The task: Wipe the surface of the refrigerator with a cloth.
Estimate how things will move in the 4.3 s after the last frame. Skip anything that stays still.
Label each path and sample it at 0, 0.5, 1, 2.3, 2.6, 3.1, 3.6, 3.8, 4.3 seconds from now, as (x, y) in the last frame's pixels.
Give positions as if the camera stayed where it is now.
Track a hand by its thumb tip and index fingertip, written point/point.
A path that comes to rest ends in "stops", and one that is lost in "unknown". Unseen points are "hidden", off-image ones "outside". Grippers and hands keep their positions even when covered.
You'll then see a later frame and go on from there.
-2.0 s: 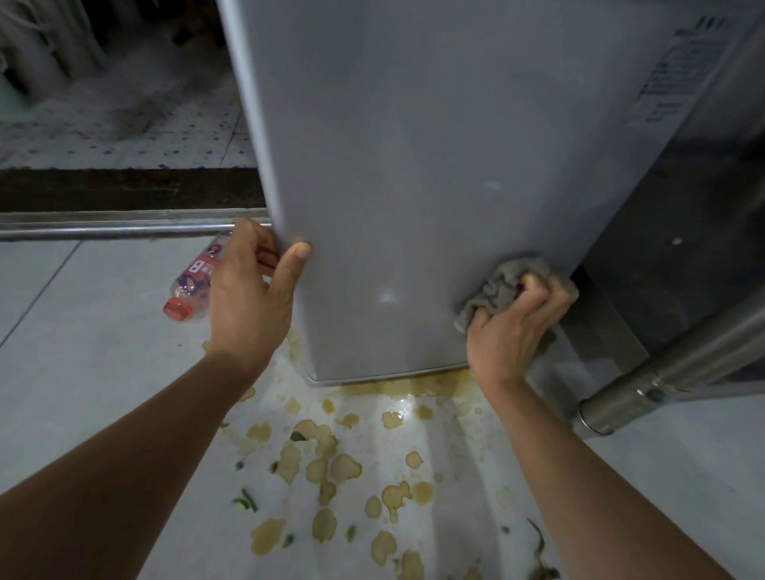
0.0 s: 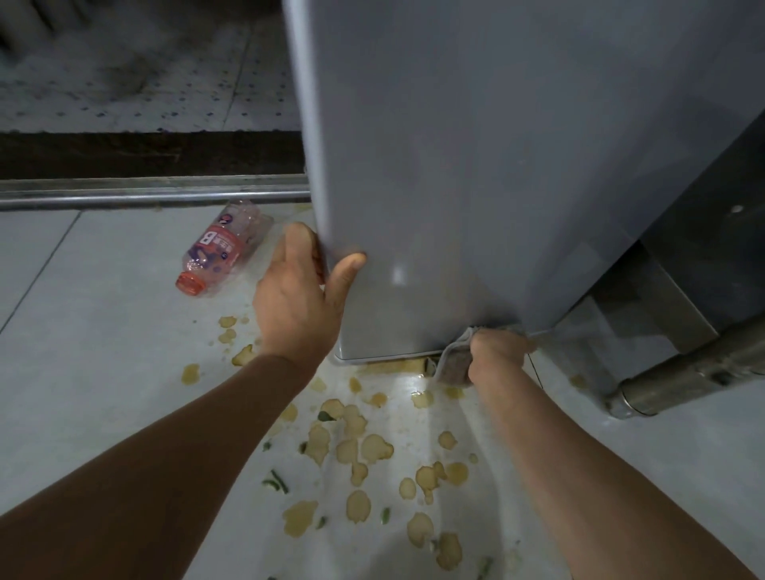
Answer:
gray cleaning cloth: (455, 358) (402, 356) (344, 355) (523, 341) (517, 342) (540, 297) (590, 228) (631, 175) (724, 64)
left hand: (360, 246)/(318, 253) (360, 245)/(315, 256) (361, 246)/(317, 255) (537, 301)/(576, 278) (517, 290)/(554, 257) (547, 275)/(605, 217) (586, 242)/(652, 183) (659, 169)/(734, 101) unknown

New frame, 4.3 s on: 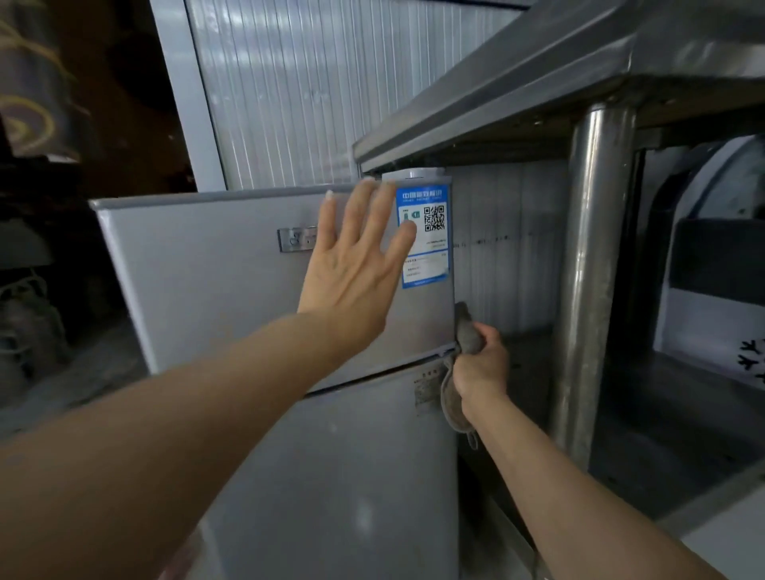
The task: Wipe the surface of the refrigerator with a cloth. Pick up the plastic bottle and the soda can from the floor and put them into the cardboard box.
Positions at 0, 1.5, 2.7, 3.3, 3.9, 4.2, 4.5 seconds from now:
gray cleaning cloth: (460, 368) (445, 264) (293, 210) (306, 209) stops
left hand: (372, 284)/(404, 219) (307, 206)/(331, 155) outside unknown
right hand: (462, 354)/(463, 326) (406, 170)/(405, 112) outside outside outside outside outside/(50, 378)

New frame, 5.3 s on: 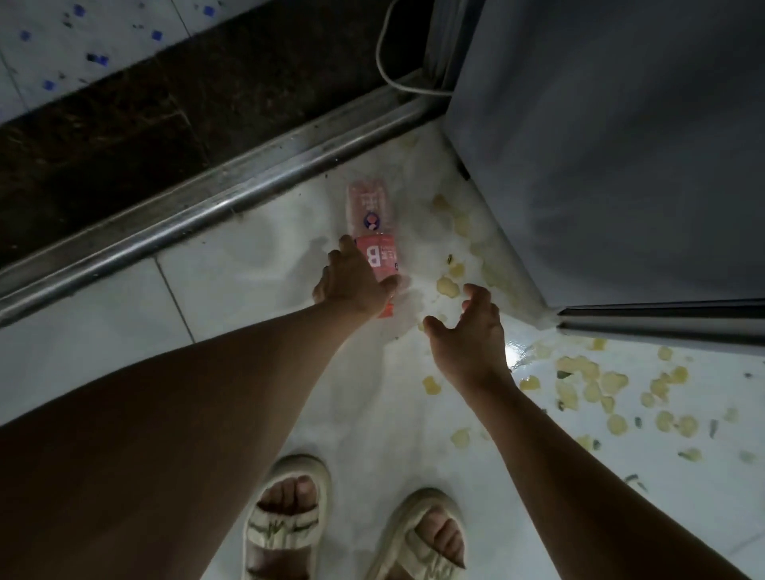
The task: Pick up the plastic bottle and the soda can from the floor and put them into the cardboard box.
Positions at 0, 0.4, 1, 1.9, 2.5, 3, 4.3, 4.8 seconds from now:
pink-labeled plastic bottle: (373, 243) (379, 250) (326, 329) hidden outside outside hidden hidden
left hand: (401, 274)/(349, 239) (401, 276)/(346, 231) (359, 398)/(278, 306) unknown
right hand: (429, 318)/(465, 282) (430, 315)/(469, 284) (519, 447)/(606, 372) unknown

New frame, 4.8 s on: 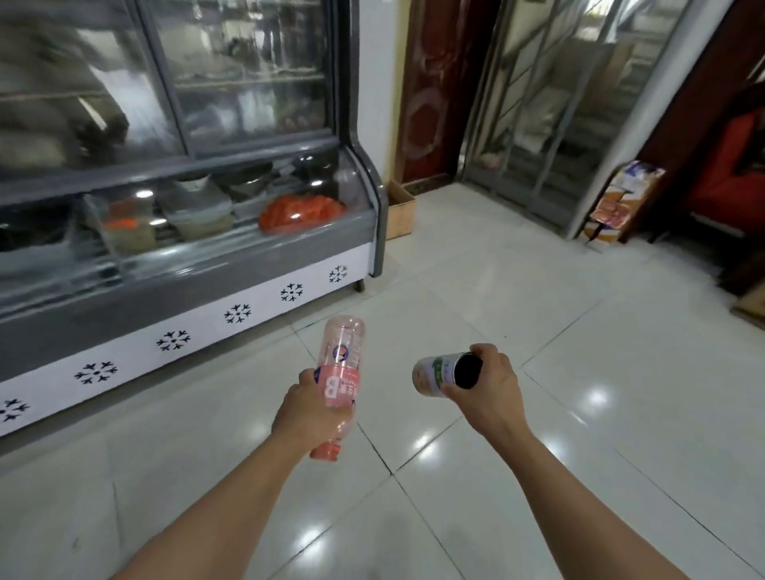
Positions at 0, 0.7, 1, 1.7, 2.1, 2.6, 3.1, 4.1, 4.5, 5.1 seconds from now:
pink-labeled plastic bottle: (338, 381) (446, 208) (447, 175) (442, 139) (422, 133) (405, 132) (398, 158) (387, 216) stops
white and green open can: (445, 374) (514, 207) (506, 166) (487, 132) (456, 127) (431, 128) (412, 154) (392, 219) stops
left hand: (353, 403)/(320, 378) (465, 211)/(442, 201) (464, 177)/(446, 171) (459, 136)/(439, 135) (437, 128)/(422, 127) (416, 126)/(404, 127) (407, 149)/(397, 155) (391, 211)/(383, 214) (393, 191)/(386, 194) (390, 135)/(383, 139)
right hand: (444, 381)/(471, 348) (521, 201)/(535, 184) (511, 159)/(524, 145) (491, 124)/(499, 116) (460, 119)/(466, 112) (434, 120)/(441, 115) (414, 143)/(420, 142) (393, 212)/(395, 208) (397, 189)/(396, 187) (402, 136)/(400, 134)

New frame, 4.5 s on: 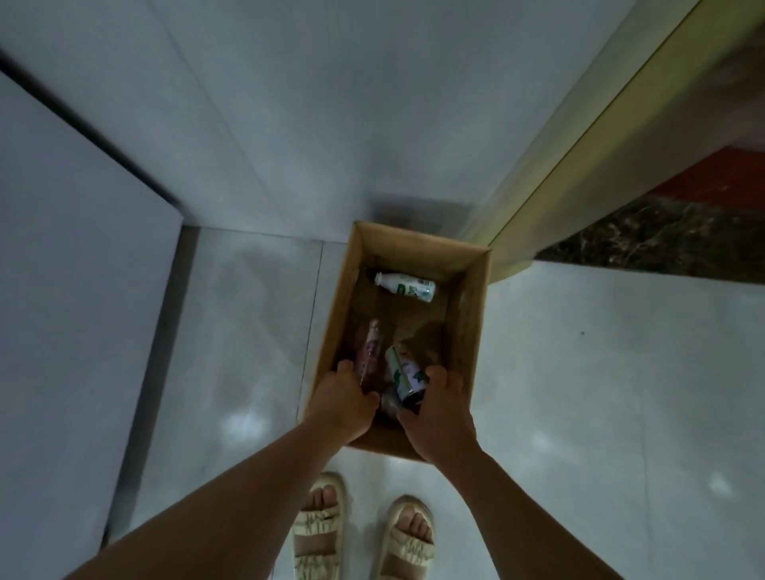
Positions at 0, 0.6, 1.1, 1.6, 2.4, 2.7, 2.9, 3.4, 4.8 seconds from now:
left hand: (376, 388)/(355, 366) (223, 406)/(185, 305) unknown
right hand: (399, 396)/(423, 360) (450, 561)/(562, 356) unknown

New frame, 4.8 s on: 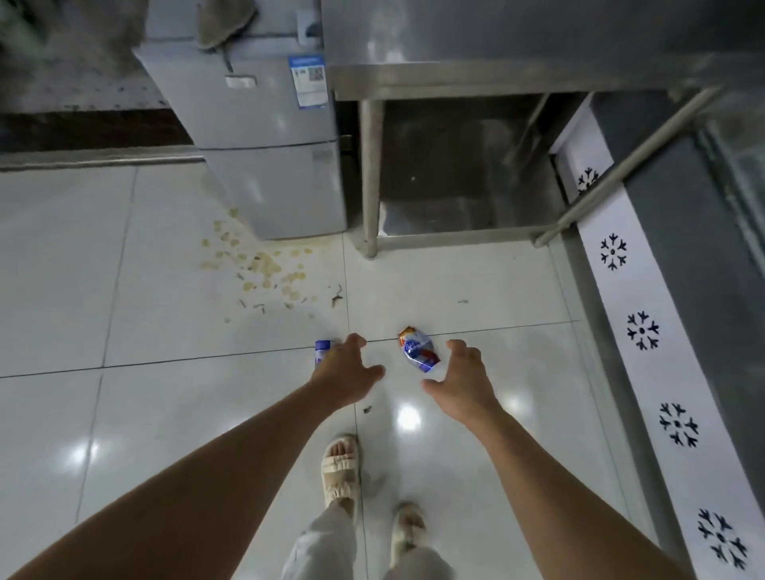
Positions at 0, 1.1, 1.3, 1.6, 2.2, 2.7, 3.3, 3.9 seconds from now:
blue and silver can: (322, 354) (322, 354) (322, 354) (326, 356) (327, 359) (336, 310) (362, 271) (591, 474)
crushed Pabst Blue Ribbon can: (418, 349) (412, 343) (399, 346) (362, 347) (363, 343) (379, 308) (431, 293) outside
left hand: (382, 366)/(363, 341) (385, 359)/(377, 345) (374, 360)/(364, 345) (340, 361)/(323, 348) (337, 373)/(319, 367) (347, 329)/(324, 321) (373, 304)/(338, 284) outside/(550, 503)
right hand: (423, 380)/(448, 343) (411, 362)/(429, 335) (400, 364)/(414, 336) (363, 367)/(374, 338) (357, 358)/(376, 337) (373, 331)/(396, 301) (413, 328)/(463, 285) outside

